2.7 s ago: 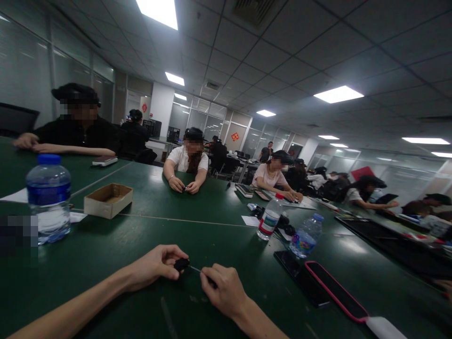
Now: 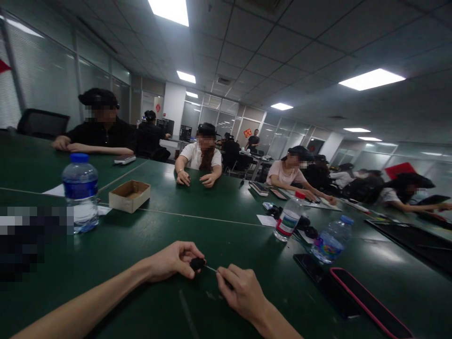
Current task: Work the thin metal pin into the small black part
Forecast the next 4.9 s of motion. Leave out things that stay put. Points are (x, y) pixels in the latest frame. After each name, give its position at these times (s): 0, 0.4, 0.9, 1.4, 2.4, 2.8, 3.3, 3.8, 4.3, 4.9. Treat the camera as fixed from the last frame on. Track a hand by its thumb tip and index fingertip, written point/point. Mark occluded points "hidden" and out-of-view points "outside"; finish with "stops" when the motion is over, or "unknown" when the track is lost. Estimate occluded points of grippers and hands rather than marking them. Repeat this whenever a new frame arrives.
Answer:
small black plastic part: (198, 264) (199, 260) (199, 262) (198, 265) (200, 264) (200, 262) (196, 270) (194, 277) (199, 265) (193, 279)
thin metal pin tool: (213, 270) (215, 263) (213, 264) (213, 268) (214, 264) (214, 264) (211, 273) (210, 282) (213, 267) (210, 281)
left hand: (194, 279)/(203, 257) (198, 279)/(203, 253) (198, 281)/(203, 253) (196, 288)/(204, 259) (200, 285)/(205, 256) (202, 283)/(205, 255) (193, 291)/(203, 264) (185, 296)/(201, 272) (199, 287)/(205, 258) (185, 299)/(202, 274)
right hand: (221, 274)/(216, 274) (222, 270)/(216, 267) (221, 269)/(217, 270) (221, 273)/(215, 271) (222, 269)/(216, 270) (220, 270)/(216, 267) (220, 277)/(215, 277) (219, 283)/(215, 286) (220, 273)/(216, 273) (218, 286)/(214, 286)

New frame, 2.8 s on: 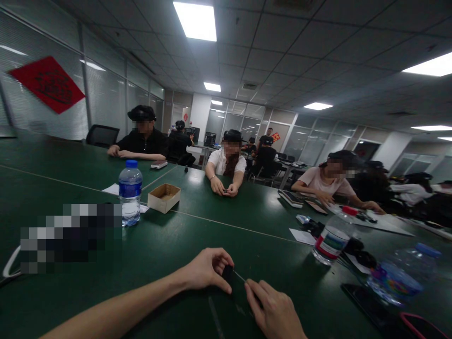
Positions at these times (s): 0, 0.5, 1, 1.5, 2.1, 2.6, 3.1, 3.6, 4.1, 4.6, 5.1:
small black plastic part: (227, 273) (224, 281) (222, 289) (227, 276) (222, 290) (226, 280) (225, 257) stops
thin metal pin tool: (242, 278) (239, 287) (238, 297) (240, 281) (238, 296) (232, 308) (241, 263) (239, 264) (239, 267) (240, 268) (239, 271)
left hand: (230, 296)/(232, 267) (222, 303)/(231, 275) (214, 307)/(229, 284) (228, 300)/(232, 270) (214, 310)/(230, 286) (219, 298)/(233, 274) (226, 269)/(230, 250) (227, 268)/(229, 250) (226, 270)/(229, 250) (226, 272)/(228, 251) (227, 268)/(229, 253)
right hand: (249, 286)/(244, 282) (249, 294)/(243, 293) (249, 301)/(243, 303) (249, 290)/(243, 288) (248, 303)/(242, 303) (245, 308)/(238, 304) (251, 282)/(244, 266) (248, 282)/(242, 266) (248, 282)/(242, 268) (248, 283)/(243, 272) (248, 285)/(242, 274)

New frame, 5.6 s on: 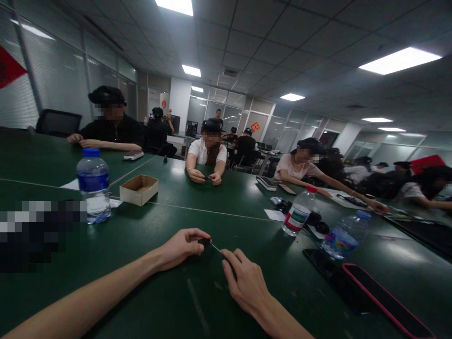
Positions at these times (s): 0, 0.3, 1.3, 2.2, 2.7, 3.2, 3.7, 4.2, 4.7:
small black plastic part: (205, 242) (204, 242) (201, 257) (200, 263) (201, 260) (208, 250) (204, 249) stops
thin metal pin tool: (218, 250) (217, 249) (217, 263) (218, 269) (218, 268) (219, 259) stops
left hand: (205, 249)/(209, 236) (204, 247)/(208, 235) (194, 271)/(207, 251) (192, 279)/(207, 258) (193, 272)/(208, 255) (204, 259)/(214, 244) (206, 254)/(214, 244) (205, 257)/(214, 244) (204, 258)/(215, 245)
right hand: (225, 261)/(221, 250) (226, 261)/(220, 251) (227, 273)/(219, 267) (226, 276)/(219, 275) (226, 274)/(219, 274) (227, 268)/(221, 269) stops

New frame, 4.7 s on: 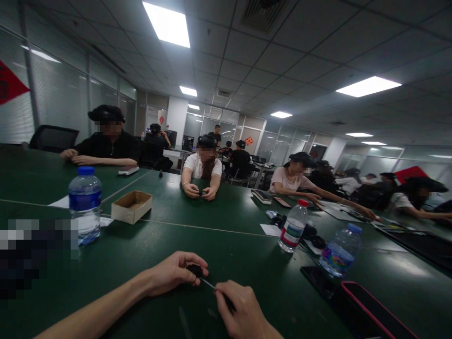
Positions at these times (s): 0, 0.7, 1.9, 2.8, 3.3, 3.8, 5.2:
thin metal pin tool: (210, 284) (209, 285) (210, 286) (209, 287) (208, 288) (211, 284) (214, 275)
left hand: (196, 281)/(208, 265) (194, 280)/(208, 271) (195, 278)/(207, 271) (194, 280)/(207, 272) (198, 253)/(207, 263) (198, 265)/(198, 256) (195, 280)/(203, 257)
right hand: (219, 293)/(214, 295) (218, 293)/(213, 295) (217, 294)/(213, 295) (217, 294)/(212, 296) (217, 295)/(212, 297) (219, 291)/(214, 293) (221, 283)/(217, 285)

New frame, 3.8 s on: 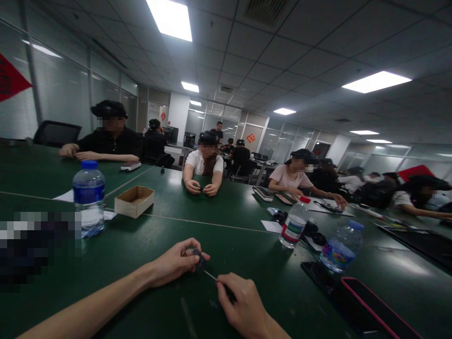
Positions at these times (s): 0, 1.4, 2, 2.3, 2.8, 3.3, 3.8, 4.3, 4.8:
small black plastic part: (198, 259) (200, 261) (199, 267) (197, 275) (198, 270) (196, 279) stops
left hand: (200, 258)/(200, 249) (197, 272)/(205, 250) (196, 283)/(205, 257) (190, 289)/(205, 265) (194, 285)/(206, 262) (189, 294)/(205, 272) (187, 287)/(207, 269) (191, 274)/(207, 265) (191, 276)/(207, 269)
right hand: (221, 284)/(215, 285) (223, 275)/(218, 278) (223, 279)/(217, 281) (221, 287)/(215, 288) (221, 284)/(214, 284) (221, 291)/(213, 292) (221, 292)/(214, 292) (221, 288)/(216, 293) (222, 291)/(217, 296)

